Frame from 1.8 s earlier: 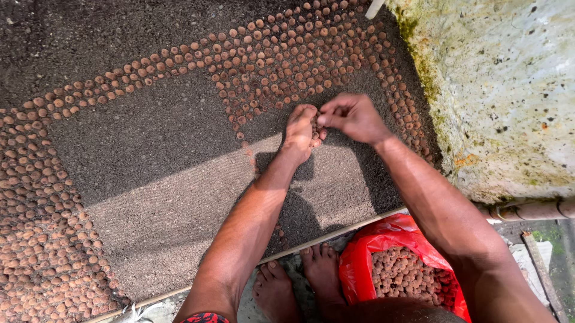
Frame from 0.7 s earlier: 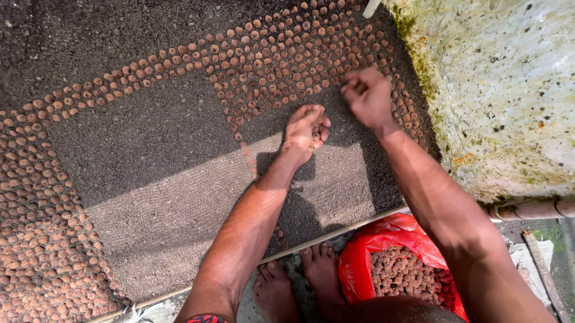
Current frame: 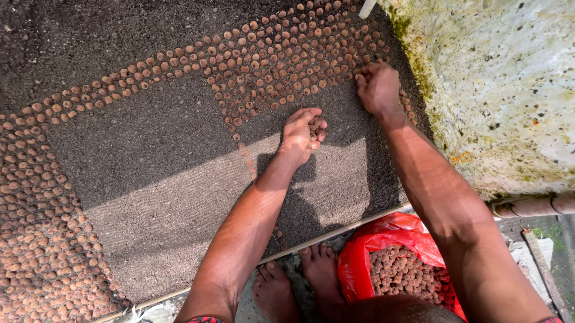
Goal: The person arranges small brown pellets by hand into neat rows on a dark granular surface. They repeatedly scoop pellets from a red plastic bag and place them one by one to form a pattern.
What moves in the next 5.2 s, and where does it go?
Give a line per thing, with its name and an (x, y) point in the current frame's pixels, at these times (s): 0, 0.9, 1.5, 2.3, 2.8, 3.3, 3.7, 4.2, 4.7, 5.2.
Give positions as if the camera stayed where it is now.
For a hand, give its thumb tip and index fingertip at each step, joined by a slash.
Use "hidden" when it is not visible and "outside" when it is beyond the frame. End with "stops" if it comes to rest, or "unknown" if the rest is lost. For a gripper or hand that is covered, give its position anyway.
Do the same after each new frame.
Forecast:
handful of small brown pellets: (314, 128) (318, 135) (301, 131) (255, 162) (233, 166) (242, 166) (241, 162) (243, 167) (242, 162) (248, 163)
left hand: (311, 113)/(319, 112) (318, 114)/(325, 126) (300, 116)/(305, 115) (249, 138)/(251, 143) (224, 152)/(225, 149) (231, 138)/(238, 150) (227, 143)/(231, 142) (227, 138)/(235, 140) (232, 140)/(241, 141) (241, 140)/(244, 141)
right hand: (363, 77)/(360, 75) (323, 121)/(321, 118) (369, 72)/(366, 73) (257, 146)/(255, 142) (245, 129)/(244, 125) (245, 150)/(243, 147) (247, 133)/(241, 124) (245, 132)/(240, 128) (256, 129)/(253, 126) (258, 138)/(249, 130)

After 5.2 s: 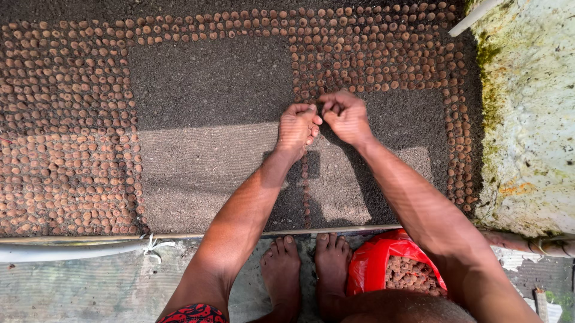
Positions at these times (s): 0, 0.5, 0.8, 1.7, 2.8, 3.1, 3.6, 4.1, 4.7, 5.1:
handful of small brown pellets: (309, 131) (311, 129) (313, 131) (321, 133) (324, 129) (324, 130) (332, 132) (336, 137) (337, 131) (341, 133)
left hand: (313, 107)/(314, 109) (312, 115)/(312, 107) (316, 104)/(316, 111) (318, 101)/(322, 111) (323, 107)/(333, 106) (328, 104)/(328, 109) (338, 111)/(343, 112) (330, 114)/(341, 121) (334, 113)/(345, 115) (340, 119)/(346, 115)
right hand: (326, 112)/(321, 101) (330, 101)/(331, 98) (331, 108)/(328, 99) (340, 107)/(339, 97) (347, 101)/(349, 95) (349, 100)/(350, 97) (339, 119)/(341, 112) (354, 99)/(357, 94) (356, 112)/(352, 106) (362, 110)/(359, 110)

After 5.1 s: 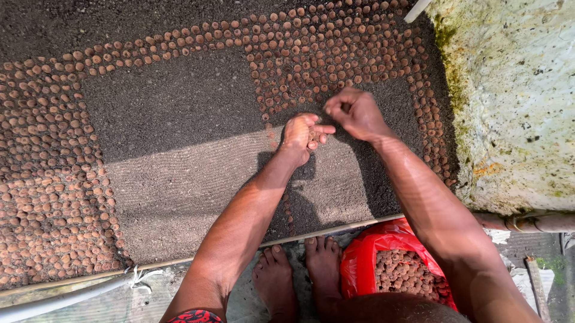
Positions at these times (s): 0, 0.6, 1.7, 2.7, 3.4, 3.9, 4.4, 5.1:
handful of small brown pellets: (314, 135) (317, 132) (322, 135) (321, 117) (323, 120) (332, 123) (325, 117) (334, 122)
left hand: (310, 123)/(316, 117) (322, 106)/(321, 119) (314, 105)/(324, 115) (305, 97)/(320, 103) (326, 111)/(328, 105) (334, 112)/(339, 107) (338, 113)/(339, 110) (338, 113)/(345, 106)
right hand: (330, 110)/(327, 111) (333, 114)/(329, 106) (329, 136)/(328, 128) (332, 128)/(339, 116) (354, 94)/(353, 92) (347, 118)/(345, 113) (363, 94)/(362, 89) (373, 95)/(371, 92)

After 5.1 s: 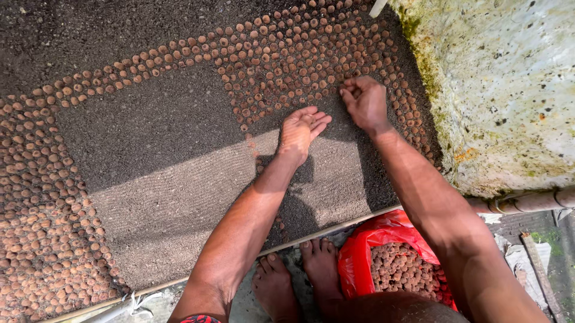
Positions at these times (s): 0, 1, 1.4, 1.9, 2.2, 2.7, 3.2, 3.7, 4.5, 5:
handful of small brown pellets: (310, 124) (315, 125) (315, 122) (323, 118) (319, 116) hidden hidden hidden hidden hidden
left hand: (312, 114)/(318, 106) (321, 120)/(326, 116) (315, 112)/(324, 107) (321, 110)/(328, 104) (321, 108)/(328, 105) (332, 110)/(333, 112) (332, 110)/(336, 106) (333, 106)/(334, 111) (339, 109)/(338, 110) (343, 114)/(339, 113)
right hand: (345, 91)/(343, 88) (326, 131)/(326, 126) (353, 83)/(354, 86) (335, 118)/(334, 112) (355, 96)/(354, 96) (363, 91)/(358, 83) (373, 86)/(369, 81) (369, 88)/(367, 83) (382, 79)/(377, 78) (352, 115)/(352, 111)

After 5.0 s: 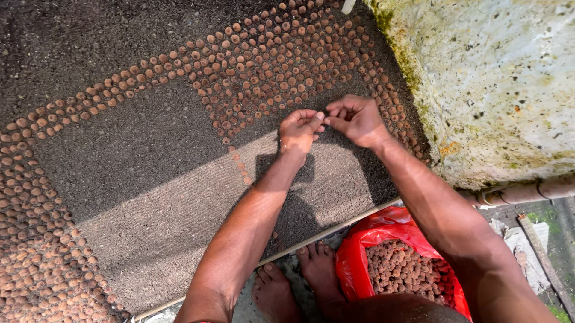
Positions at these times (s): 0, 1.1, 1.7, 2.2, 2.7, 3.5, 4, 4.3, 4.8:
handful of small brown pellets: hidden hidden hidden hidden (400, 245) (286, 173) (247, 186) (250, 182) (248, 170)
left hand: (322, 117)/(318, 116) (330, 136)/(330, 133) (388, 263)/(393, 263) (422, 238)/(444, 216) (409, 246)/(405, 237) (253, 146)/(290, 133) (231, 161)/(247, 146) (238, 155)/(251, 153) (234, 157)/(244, 152)
right hand: (331, 117)/(331, 114) (358, 98)/(356, 94) (421, 264)/(413, 255) (390, 284)/(406, 272) (417, 262)/(411, 257) (283, 163)/(278, 155) (224, 200)/(222, 196) (221, 196)/(226, 195) (258, 145)/(255, 141)

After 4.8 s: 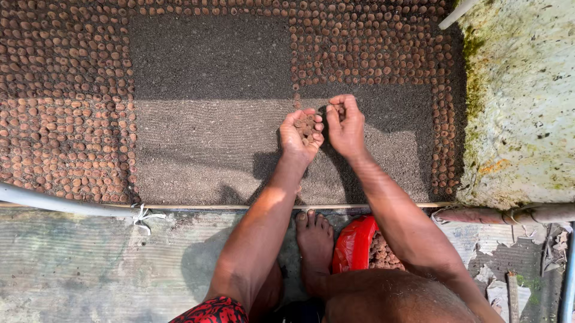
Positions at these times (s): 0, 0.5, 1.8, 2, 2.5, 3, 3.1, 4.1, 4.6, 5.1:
handful of small brown pellets: (306, 127) (288, 123) (282, 117) (276, 117) (278, 122) (281, 118) (281, 118) (291, 118) (298, 117) (298, 118)
small round brown pellet: hidden (326, 111) (326, 111) (322, 117) (314, 94) (306, 87) (306, 87) hidden hidden hidden
left hand: (300, 111)/(311, 110) (279, 107)/(290, 106) (277, 98)/(285, 101) (270, 98)/(277, 101) (272, 102)/(279, 105) (274, 101)/(282, 102) (274, 101)/(282, 102) (285, 102)/(295, 100) (290, 101)/(303, 100) (293, 99)/(304, 100)
right hand: (330, 108)/(331, 102) (338, 117)/(335, 106) (340, 156)/(328, 152) (328, 133)/(323, 132) (317, 101)/(317, 98) (309, 88)/(308, 87) (307, 87)/(307, 86) (315, 92)/(316, 88) (307, 107)/(303, 98) (321, 94)/(320, 87)

